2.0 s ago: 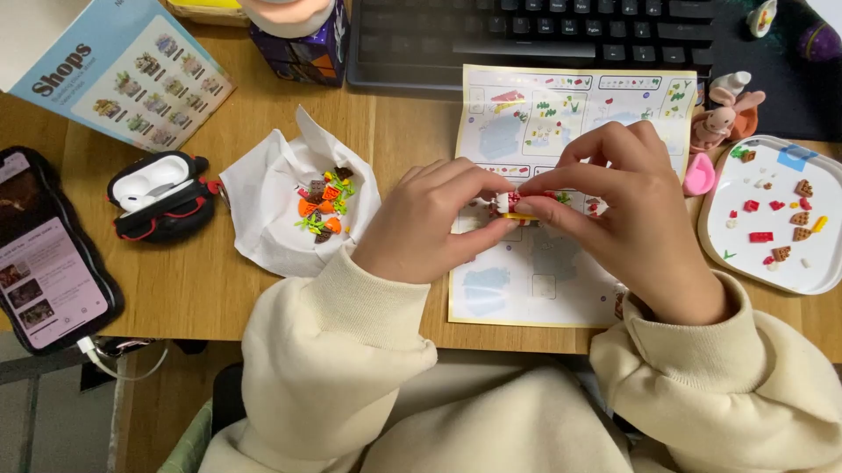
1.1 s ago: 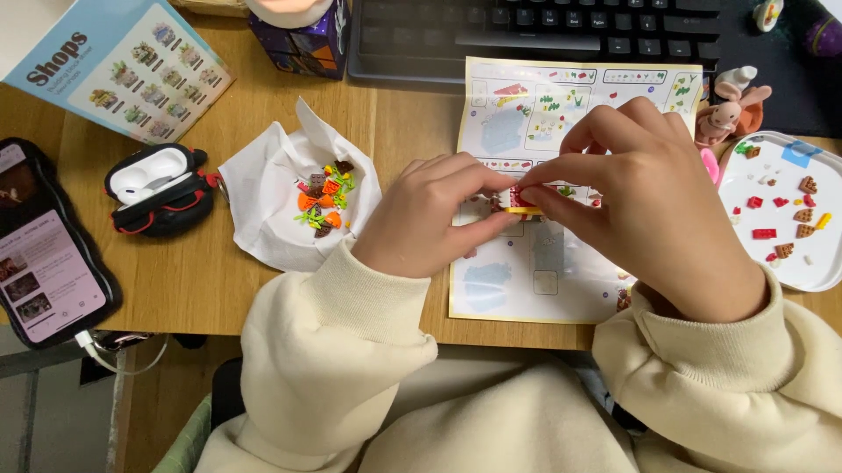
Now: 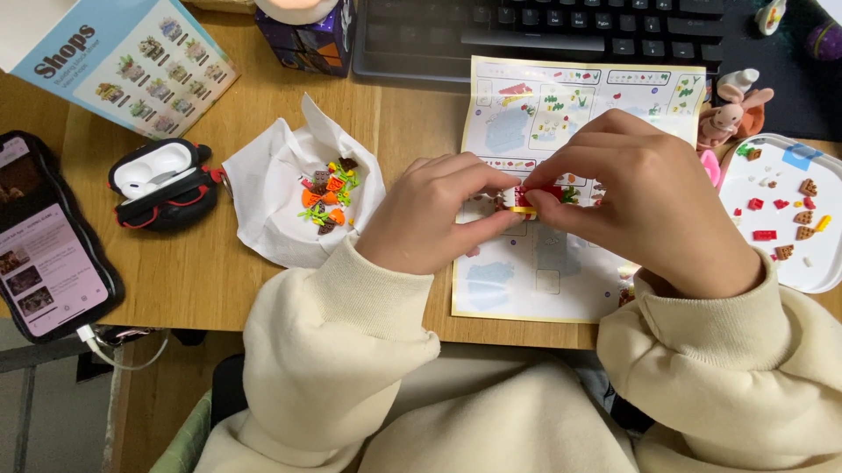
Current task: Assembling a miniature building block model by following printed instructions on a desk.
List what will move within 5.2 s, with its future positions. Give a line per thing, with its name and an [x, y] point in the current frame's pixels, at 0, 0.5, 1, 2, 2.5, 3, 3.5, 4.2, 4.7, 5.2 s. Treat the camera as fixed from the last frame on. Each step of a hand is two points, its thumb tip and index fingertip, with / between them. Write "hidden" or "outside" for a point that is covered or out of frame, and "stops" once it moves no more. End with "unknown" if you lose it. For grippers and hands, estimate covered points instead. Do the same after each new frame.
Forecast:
red-roofed miniature block shop: [522, 200] [523, 201] [526, 202] [537, 203] [536, 202] [532, 201] [541, 199] stops
left hand: [515, 216]/[514, 184] [515, 214]/[515, 184] [515, 217]/[521, 184] [484, 105]/[476, 48] [480, 109]/[475, 51] [478, 110]/[477, 53] [483, 114]/[482, 58] [478, 109]/[474, 54] stops
right hand: [532, 196]/[532, 190] [530, 199]/[530, 192] [529, 196]/[531, 184] [528, 224]/[530, 193] [521, 213]/[529, 193] [527, 209]/[531, 191] [616, 212]/[610, 183] [628, 221]/[634, 207] [644, 225]/[645, 200] [644, 239]/[642, 228]

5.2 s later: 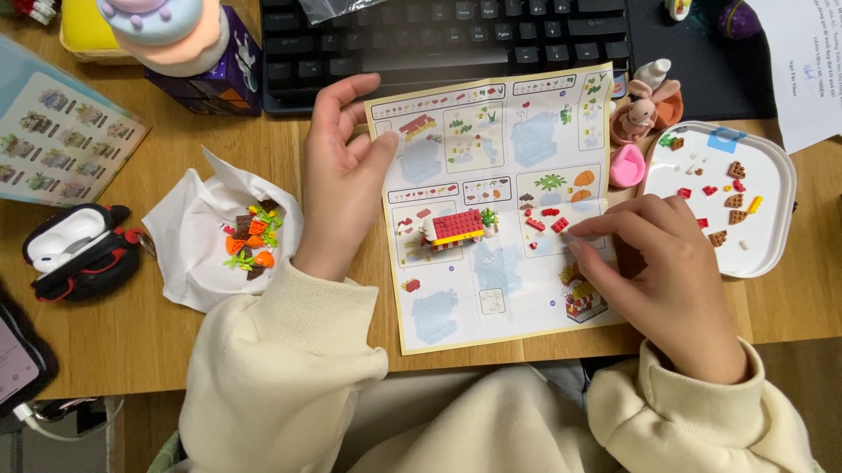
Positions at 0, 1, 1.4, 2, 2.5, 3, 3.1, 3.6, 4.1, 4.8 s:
right hand: [579, 246]/[576, 235] [601, 229]/[606, 226] [554, 234]/[542, 220] [528, 232]/[522, 216] [530, 233]/[529, 206] [531, 234]/[528, 210] [532, 233]/[528, 209] [560, 218]/[552, 204] [470, 269]/[477, 190] [472, 257]/[476, 228]

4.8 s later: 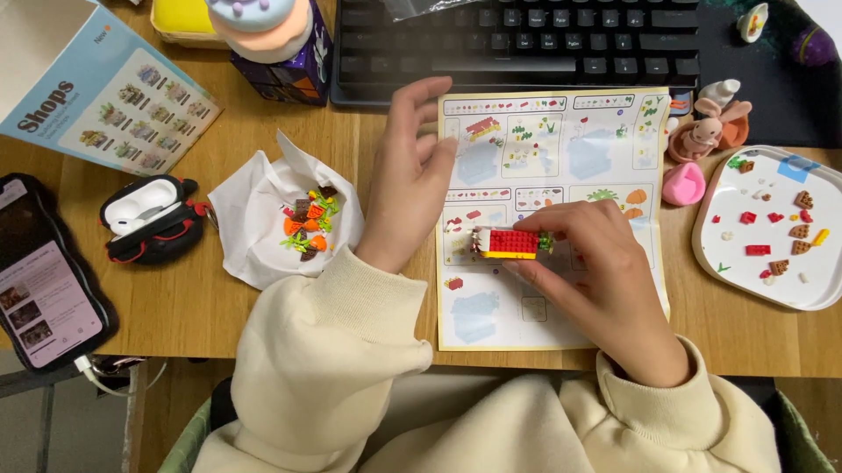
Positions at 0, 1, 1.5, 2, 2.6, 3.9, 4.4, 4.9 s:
red-roofed miniature block shop: [509, 243] [473, 344] [489, 331] [502, 290] [521, 231] stops
printed instruction sheet: [551, 219] [549, 213] [542, 210] [536, 218] [532, 219] [564, 221] stops
right hand: [516, 262]/[523, 234] [499, 364]/[488, 338] [508, 344]/[500, 320] [512, 305]/[515, 269] [528, 248]/[540, 204] [586, 248]/[583, 228] [523, 260]/[532, 204] [543, 242]/[534, 202]

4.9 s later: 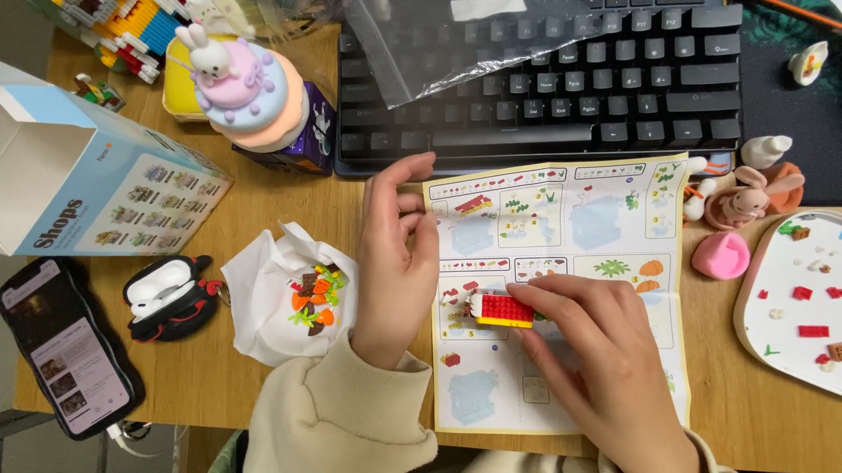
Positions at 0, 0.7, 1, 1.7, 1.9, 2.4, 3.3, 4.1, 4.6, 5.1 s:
red-roofed miniature block shop: [503, 310] [499, 288] stops
printed instruction sheet: [558, 292] [548, 276] stops
tiny red and white brick: hidden hidden hidden hidden hidden hidden hidden [283, 342] [507, 300] [503, 283]
left hand: [422, 224]/[429, 165] [422, 221]/[433, 163] [405, 217]/[419, 156] [417, 212]/[430, 152] [415, 203]/[431, 145] [219, 330]/[148, 298] [279, 342]/[200, 255] [279, 338]/[185, 259] [475, 329]/[463, 259] [489, 284]/[499, 276]
right hand: [526, 331]/[516, 288] [525, 332]/[546, 266] [743, 297]/[733, 261] [722, 305]/[692, 280] [721, 292]/[695, 273] [374, 357]/[333, 353] [289, 282]/[267, 280] [284, 338]/[284, 344] [517, 309]/[510, 290] [520, 290]/[509, 271]

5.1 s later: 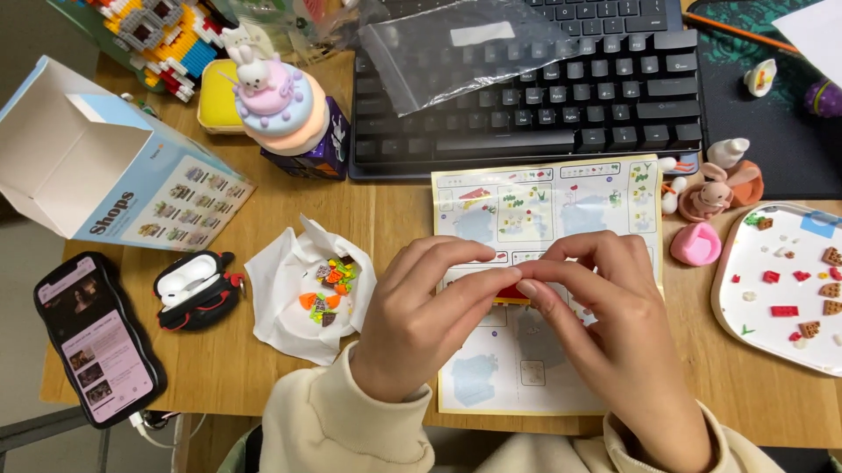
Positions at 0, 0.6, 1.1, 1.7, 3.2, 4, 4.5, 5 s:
tiny red and white brick: [514, 279] [519, 277] [508, 282] [501, 287] [497, 283] [497, 283] [497, 283] hidden
left hand: [502, 280]/[512, 269] [510, 281]/[498, 269] [470, 235]/[435, 190] [452, 202]/[434, 158] [452, 202]/[434, 162] [452, 202]/[434, 162] [453, 203]/[435, 161] [429, 248]/[421, 189]
right hand: [530, 285]/[519, 269] [526, 289]/[513, 262] [519, 288]/[518, 275] [508, 286]/[503, 280] [503, 284]/[500, 279] stops

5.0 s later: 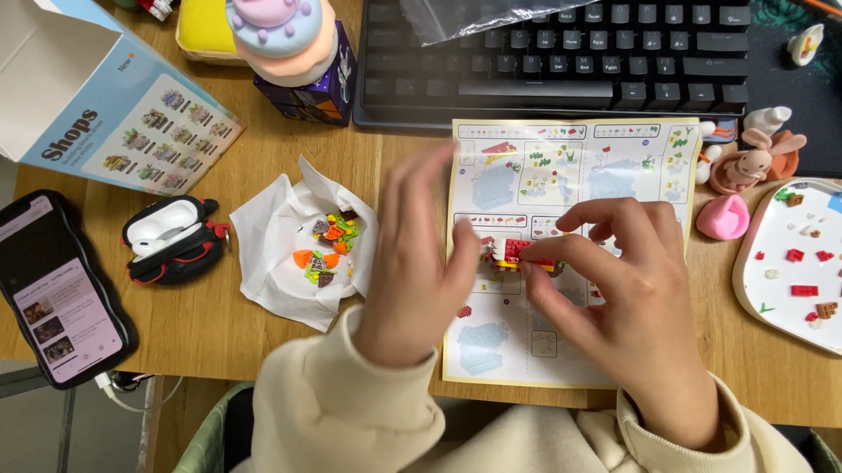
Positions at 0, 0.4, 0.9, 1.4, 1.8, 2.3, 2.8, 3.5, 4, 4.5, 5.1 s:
left hand: [453, 217]/[452, 148] [492, 275]/[510, 223] [488, 268]/[504, 220] [504, 257]/[510, 219] [503, 257]/[507, 206] [505, 254]/[519, 206] [475, 187]/[458, 141] [479, 171]/[478, 130] [478, 171]/[483, 136] [479, 171]/[481, 143] [475, 176]/[476, 136]
right hand: [529, 260]/[526, 254] [526, 256]/[524, 250] [531, 263]/[529, 252] [528, 262]/[529, 253] [537, 276]/[526, 258] [542, 272]/[526, 254] [534, 279]/[550, 218] [530, 277]/[525, 236] [531, 277]/[527, 234] [531, 280]/[525, 235] [628, 272]/[620, 252]

